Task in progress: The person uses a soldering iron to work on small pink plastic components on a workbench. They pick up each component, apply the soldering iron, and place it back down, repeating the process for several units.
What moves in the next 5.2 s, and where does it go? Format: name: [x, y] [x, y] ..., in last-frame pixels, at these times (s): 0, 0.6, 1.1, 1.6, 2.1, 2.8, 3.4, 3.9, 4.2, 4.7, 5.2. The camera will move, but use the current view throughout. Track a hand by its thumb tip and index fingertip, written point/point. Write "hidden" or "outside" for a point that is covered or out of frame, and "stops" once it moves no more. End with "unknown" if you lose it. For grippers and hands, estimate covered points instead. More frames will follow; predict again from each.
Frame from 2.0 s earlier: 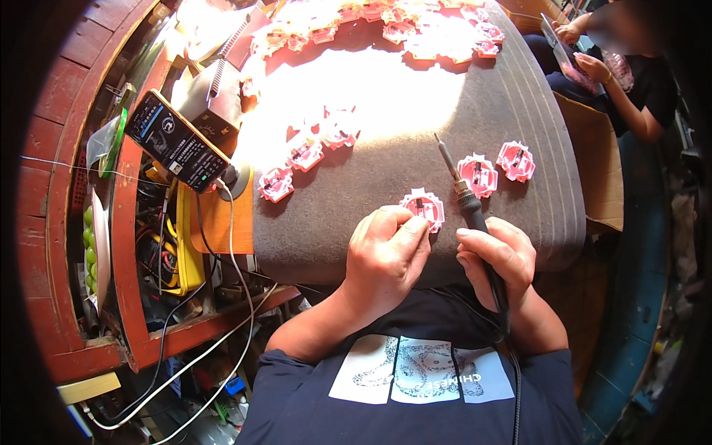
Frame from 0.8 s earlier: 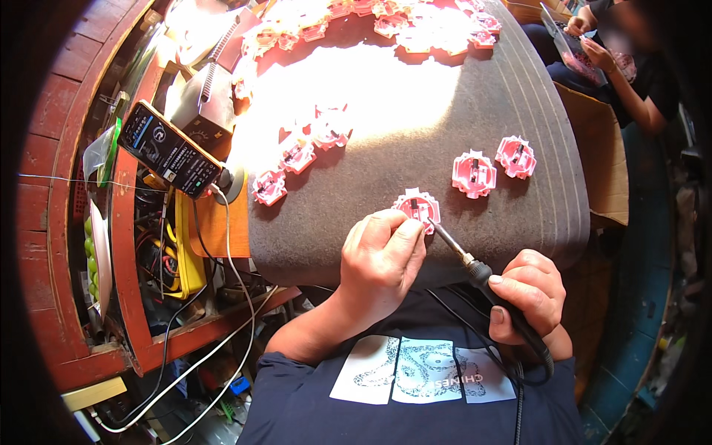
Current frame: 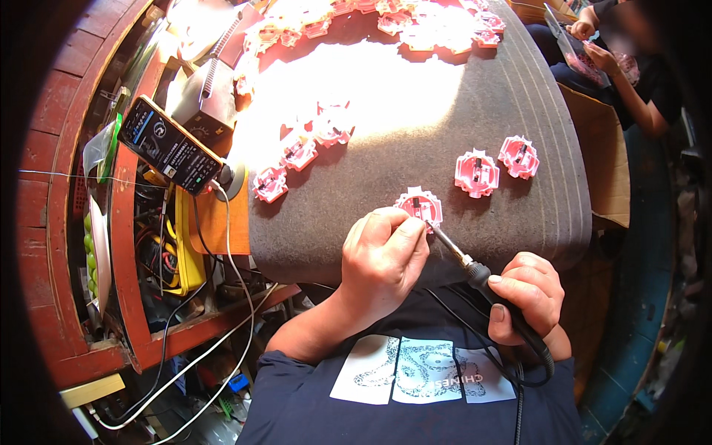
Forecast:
black soldering iron: [478, 275] [488, 271] [478, 271] [480, 272] [485, 271] [482, 256] [429, 178] [443, 172] [439, 173] [448, 180] [442, 175]
right hand: [489, 301]/[491, 279] [496, 298]/[503, 275] [488, 298]/[492, 277] [489, 299]/[495, 277] [492, 300]/[499, 278] [475, 294]/[490, 266] [430, 239]/[417, 210] [438, 227]/[431, 200] [435, 229]/[426, 199] [437, 235]/[434, 212] [433, 233]/[428, 205]

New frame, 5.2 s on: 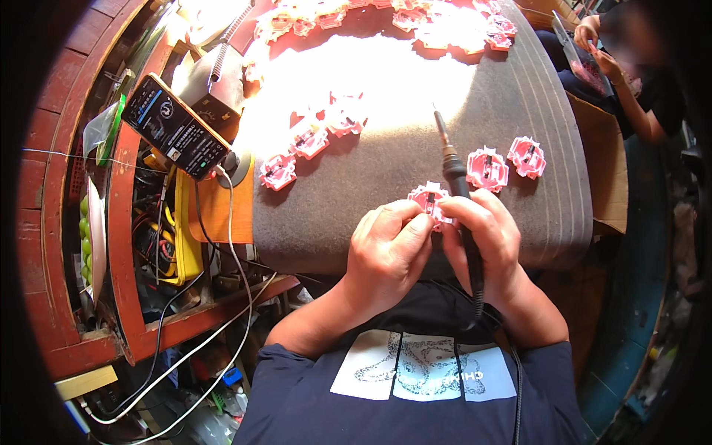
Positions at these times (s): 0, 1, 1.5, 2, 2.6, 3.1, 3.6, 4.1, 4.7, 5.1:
black soldering iron: [455, 170] [486, 272] [486, 270] [488, 263] [489, 264] [493, 262] [515, 231] [501, 206] [482, 173] [459, 157]
right hand: [443, 228]/[441, 199] [493, 305]/[500, 281] [495, 301]/[503, 276] [497, 295]/[506, 269] [498, 294]/[507, 268] [500, 295]/[510, 267] [505, 276]/[525, 249] [477, 251]/[485, 236] [446, 244]/[456, 201] [437, 231]/[441, 185]

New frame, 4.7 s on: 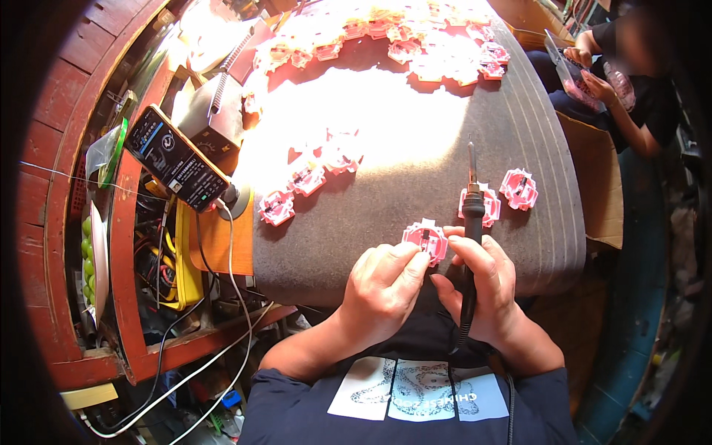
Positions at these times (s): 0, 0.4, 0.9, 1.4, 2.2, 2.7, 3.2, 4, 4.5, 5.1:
black soldering iron: [474, 208] [452, 193] [447, 195] [457, 184] [596, 154] [484, 122] [493, 152] [509, 206] [490, 225] [527, 243]
pink plastic component: [425, 241] [426, 242] [426, 243] [434, 230] hidden hidden hidden hidden hidden hidden
pink plastic component: [479, 206] [479, 206] [479, 206] [479, 206] [573, 155] hidden hidden hidden hidden hidden
pink plastic component: [342, 155] [342, 155] [342, 155] [387, 162] [454, 175] [454, 174] [459, 192] [456, 238] stops
pink plastic component: [307, 177] [307, 177] [307, 177] [354, 187] [430, 207] [412, 204] [392, 201] stops
pink plastic component: hidden hidden hidden hidden hidden [350, 186] [348, 202] stops
left hand: [414, 272]/[425, 253] [417, 276]/[424, 250] [417, 272]/[424, 251] [371, 209]/[362, 184] [450, 227]/[457, 167] [406, 222]/[418, 178] [448, 239]/[458, 212] [457, 257]/[468, 244] [457, 257]/[460, 251] [448, 254]/[455, 247]
right hand: [440, 277]/[449, 237] [431, 264]/[433, 223] [431, 265]/[430, 223] [444, 245]/[440, 208] [573, 174]/[589, 143] [487, 176]/[475, 141] [483, 204]/[478, 172] [480, 257]/[490, 235] [465, 272]/[471, 255] [509, 328]/[529, 258]

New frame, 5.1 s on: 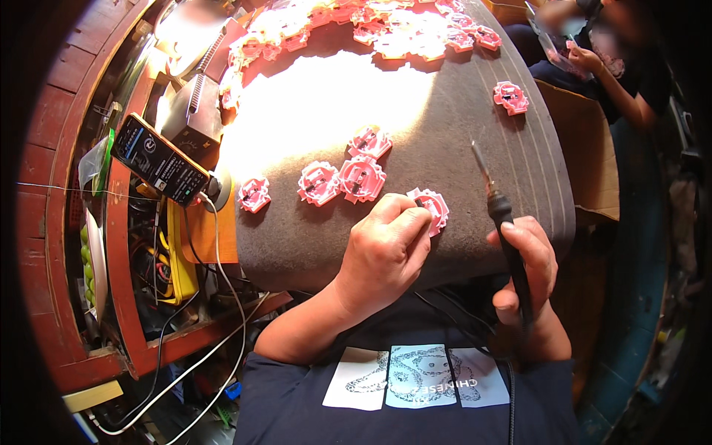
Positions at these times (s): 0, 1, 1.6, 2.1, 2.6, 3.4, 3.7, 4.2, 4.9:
black soldering iron: [501, 210] [483, 269] [483, 268] [485, 268] [489, 265] [488, 243] [481, 263] stops
right hand: [487, 302]/[505, 226] [490, 300]/[487, 284] [492, 303]/[490, 283] [493, 304]/[493, 282] [504, 303]/[502, 277] [480, 281]/[493, 251] [486, 298]/[492, 273] stops

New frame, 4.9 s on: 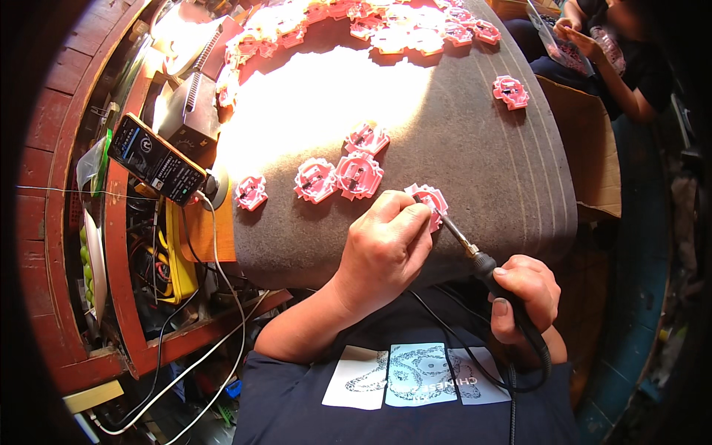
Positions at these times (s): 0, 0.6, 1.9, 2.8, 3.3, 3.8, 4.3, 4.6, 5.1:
black soldering iron: [484, 265] [484, 267] [471, 193] [447, 165] [450, 160] [449, 160] [454, 156] [505, 127] [531, 152]
pink plastic component: [425, 207] [424, 207] [425, 207] [427, 206] [430, 203] [436, 200] [446, 198] [475, 165] [483, 161]
left hand: [427, 226]/[430, 217] [426, 226]/[430, 216] [427, 226]/[430, 215] [435, 230]/[438, 213] [439, 227]/[437, 213] [448, 222]/[442, 209] [451, 218]/[447, 200] [382, 235]/[368, 222] [160, 204]/[157, 195]
right hand: [490, 299]/[495, 275] [491, 301]/[496, 277] [459, 242]/[467, 211] [440, 234]/[435, 185] [445, 229]/[438, 179] [440, 223]/[442, 175] [447, 218]/[454, 168] [491, 179]/[497, 138] [517, 182]/[527, 144]

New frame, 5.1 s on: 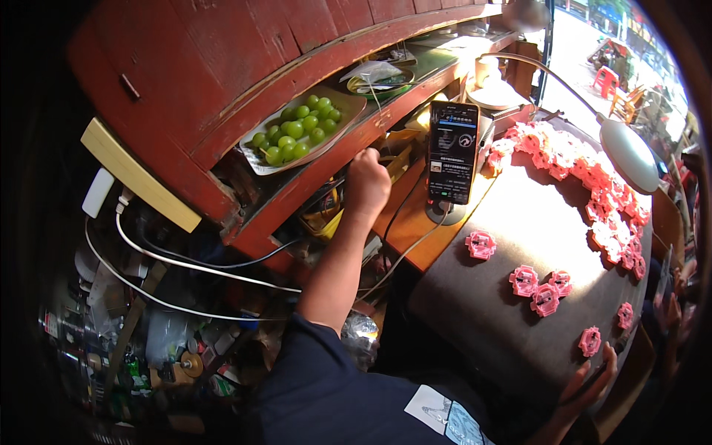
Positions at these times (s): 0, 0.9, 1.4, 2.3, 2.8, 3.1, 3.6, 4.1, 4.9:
black soldering iron: [610, 354] [607, 355] [606, 354] [606, 353] [606, 354] [606, 352] [606, 353] [565, 370] [509, 360]
white folded tissue: hidden [408, 141] [409, 139] [407, 142] [407, 142] [405, 143] [399, 139] [408, 250] [507, 319]
left hand: [378, 161]/[381, 151] [394, 138]/[398, 139] [406, 129]/[411, 137] [401, 130]/[404, 140] [397, 128]/[399, 136] [394, 130]/[393, 133] [383, 148]/[382, 142] [383, 249]/[389, 232] [489, 299]/[497, 274]
right hand: [591, 365]/[612, 348] [589, 369]/[606, 351] [587, 369]/[605, 351] [584, 371]/[603, 351] [585, 371]/[602, 353] [584, 371]/[599, 354] [583, 373]/[598, 355] [546, 415]/[572, 379] [500, 396]/[516, 365]

